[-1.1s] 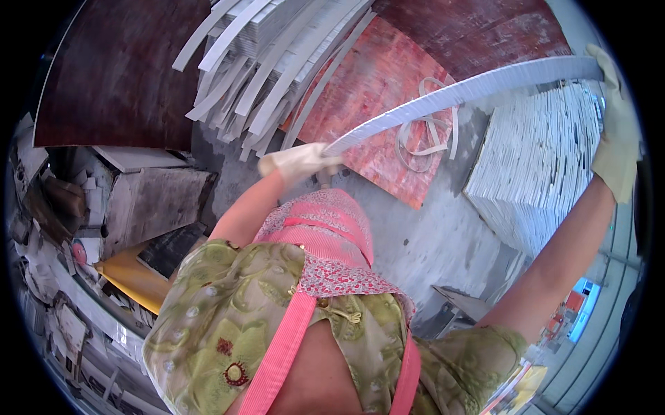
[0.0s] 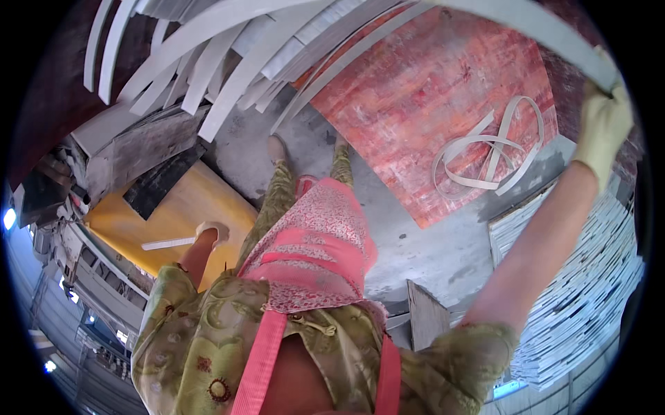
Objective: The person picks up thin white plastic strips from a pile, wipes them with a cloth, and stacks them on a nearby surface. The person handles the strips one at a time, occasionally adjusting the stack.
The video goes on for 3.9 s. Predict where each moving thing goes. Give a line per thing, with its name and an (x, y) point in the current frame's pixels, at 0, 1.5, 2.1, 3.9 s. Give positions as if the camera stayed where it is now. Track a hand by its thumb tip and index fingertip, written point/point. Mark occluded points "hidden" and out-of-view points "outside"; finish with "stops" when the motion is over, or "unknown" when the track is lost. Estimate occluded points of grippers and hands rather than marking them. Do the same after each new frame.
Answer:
long white plastic strip: (483, 6) outside (448, 201) (440, 24)
left hand: (226, 239)/(224, 239) (138, 212)/(113, 154) (256, 195)/(259, 195) (302, 124)/(305, 125)

